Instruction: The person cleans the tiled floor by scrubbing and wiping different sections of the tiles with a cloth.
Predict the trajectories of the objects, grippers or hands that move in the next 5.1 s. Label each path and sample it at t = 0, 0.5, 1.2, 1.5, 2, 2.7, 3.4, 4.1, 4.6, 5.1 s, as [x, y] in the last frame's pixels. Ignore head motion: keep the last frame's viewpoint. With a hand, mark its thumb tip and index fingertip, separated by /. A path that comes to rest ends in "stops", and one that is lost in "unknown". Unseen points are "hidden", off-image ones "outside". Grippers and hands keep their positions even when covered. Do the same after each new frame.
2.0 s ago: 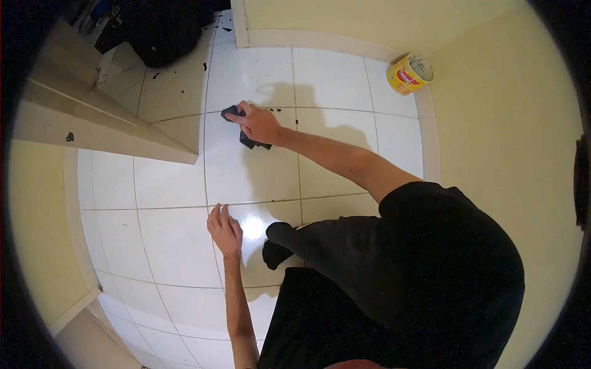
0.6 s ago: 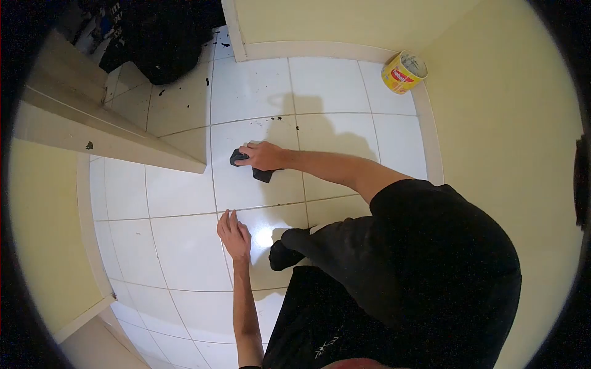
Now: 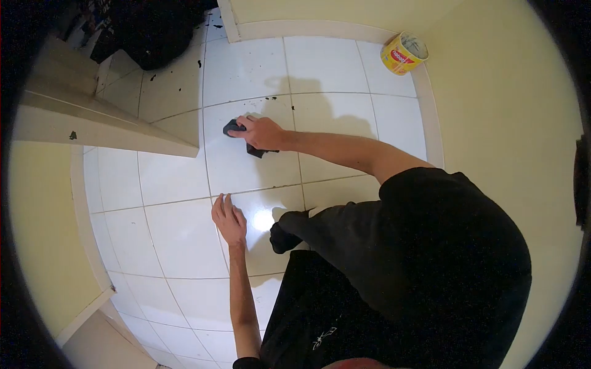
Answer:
dark cleaning cloth: [248, 136] [258, 134] [261, 144] [260, 114] [284, 186] [307, 194] [259, 133] [237, 141] [255, 203] [232, 126]
left hand: [234, 209]/[228, 195] [233, 209]/[227, 195] [232, 209]/[226, 195] [232, 208]/[226, 195] [232, 208]/[226, 194] [231, 209]/[226, 196] [231, 209]/[225, 196] [222, 210]/[213, 199] [218, 211]/[206, 202] [231, 209]/[214, 199]
right hand: [247, 137]/[232, 136] [262, 134]/[241, 136] [272, 150]/[254, 150] [263, 120]/[248, 112] [294, 190]/[273, 193] [315, 196]/[302, 204] [267, 142]/[252, 138] [246, 148]/[230, 144] [266, 198]/[250, 209] [235, 132]/[223, 125]

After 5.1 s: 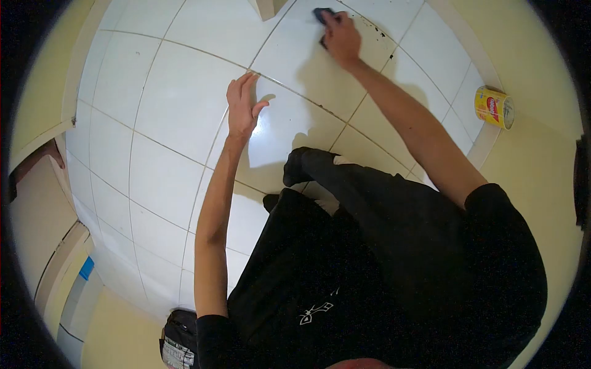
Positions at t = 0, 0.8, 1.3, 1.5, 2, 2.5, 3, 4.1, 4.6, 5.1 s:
dark cleaning cloth: [328, 23] [273, 62] [353, 24] [331, 69] [331, 43] [339, 88] [361, 55] [382, 48] [428, 138] [409, 97]
left hand: [268, 96]/[255, 75] [246, 91]/[246, 73] [255, 92]/[255, 75] stops
right hand: [325, 30]/[320, 15] [283, 67]/[263, 61] [352, 20]/[347, 3] [333, 74]/[317, 60] [336, 51]/[316, 41] [345, 97]/[328, 83] [367, 66]/[349, 49] [385, 54]/[376, 41] [436, 129]/[445, 126] [410, 99]/[416, 97]

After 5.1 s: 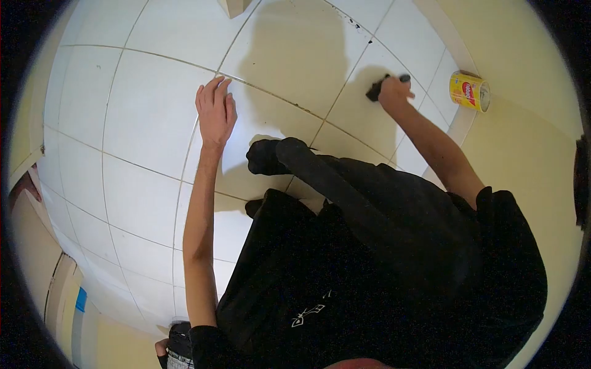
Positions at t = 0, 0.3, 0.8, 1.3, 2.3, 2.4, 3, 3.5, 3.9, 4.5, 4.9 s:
dark cleaning cloth: [384, 87] [367, 48] [409, 97] [381, 54] [402, 113] [397, 99] [342, 30] [377, 46] [347, 37] [419, 119] [388, 107]
right hand: [386, 88]/[391, 86] [378, 39]/[388, 34] [417, 92]/[428, 88] [389, 47]/[398, 42] [409, 105]/[421, 102] [406, 92]/[418, 89] [348, 22]/[356, 9] [383, 35]/[388, 25] [353, 32]/[351, 15] [428, 111]/[434, 109] [392, 99]/[407, 91]

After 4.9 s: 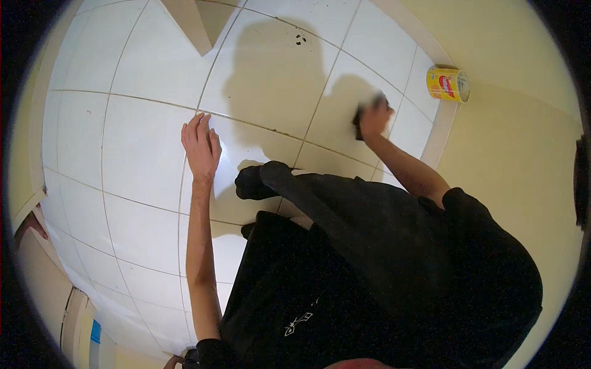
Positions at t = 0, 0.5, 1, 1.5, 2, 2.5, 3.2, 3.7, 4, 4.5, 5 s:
dark cleaning cloth: [366, 116] [341, 80] [374, 164] [321, 92] [397, 118] [384, 79] [382, 75] [329, 98] [237, 87] [278, 111] [173, 118]
right hand: [368, 108]/[382, 98] [349, 78]/[349, 59] [376, 153]/[393, 149] [320, 81]/[335, 67] [401, 109]/[410, 104] [385, 66]/[392, 62] [387, 66]/[391, 56] [330, 106]/[325, 84] [249, 91]/[224, 81] [294, 122]/[269, 133] [177, 117]/[154, 118]

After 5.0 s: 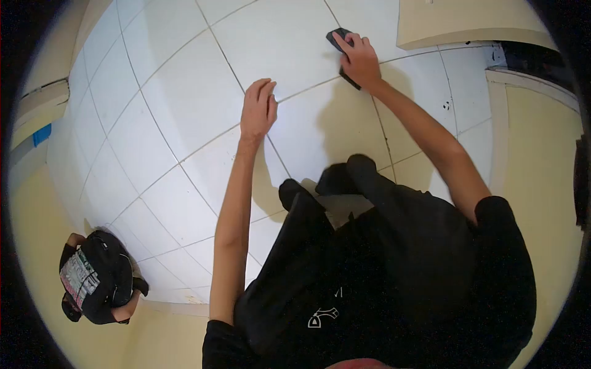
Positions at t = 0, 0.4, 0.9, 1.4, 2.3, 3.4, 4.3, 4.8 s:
dark cleaning cloth: [345, 54] [323, 40] [298, 49] [405, 111] [306, 31] [305, 56] [404, 116] [341, 107]
left hand: [271, 97]/[273, 83] [272, 97]/[273, 82] [273, 97]/[275, 83] [277, 98]/[277, 84] [267, 95]/[261, 78] [270, 94]/[268, 79] stops
right hand: [347, 56]/[335, 36] [323, 44]/[313, 25] [289, 55]/[279, 40] [402, 109]/[414, 94] [296, 43]/[301, 26] [293, 70]/[286, 55] [404, 118]/[411, 98] [333, 125]/[327, 106]

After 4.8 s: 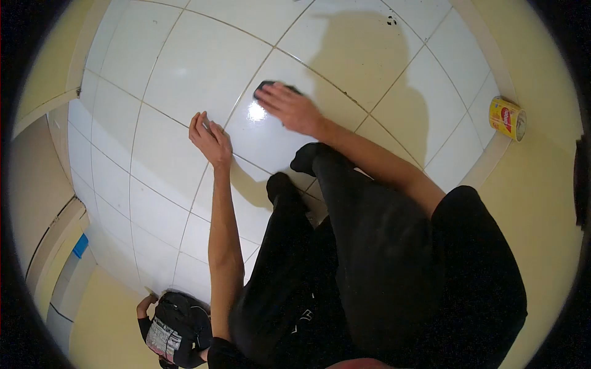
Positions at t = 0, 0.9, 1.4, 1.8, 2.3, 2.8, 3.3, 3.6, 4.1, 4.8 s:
dark cleaning cloth: [274, 92] [368, 140] [369, 55] [370, 93] [377, 64] [334, 85] [364, 32] [318, 64] [324, 14] [359, 99]
right hand: [279, 113]/[261, 100] [372, 157]/[355, 145] [371, 67]/[353, 55] [377, 106]/[358, 96] [385, 79]/[367, 65] [346, 95]/[328, 77] [362, 33]/[349, 17] [328, 72]/[310, 60] [323, 20]/[316, 4] [364, 114]/[347, 102]

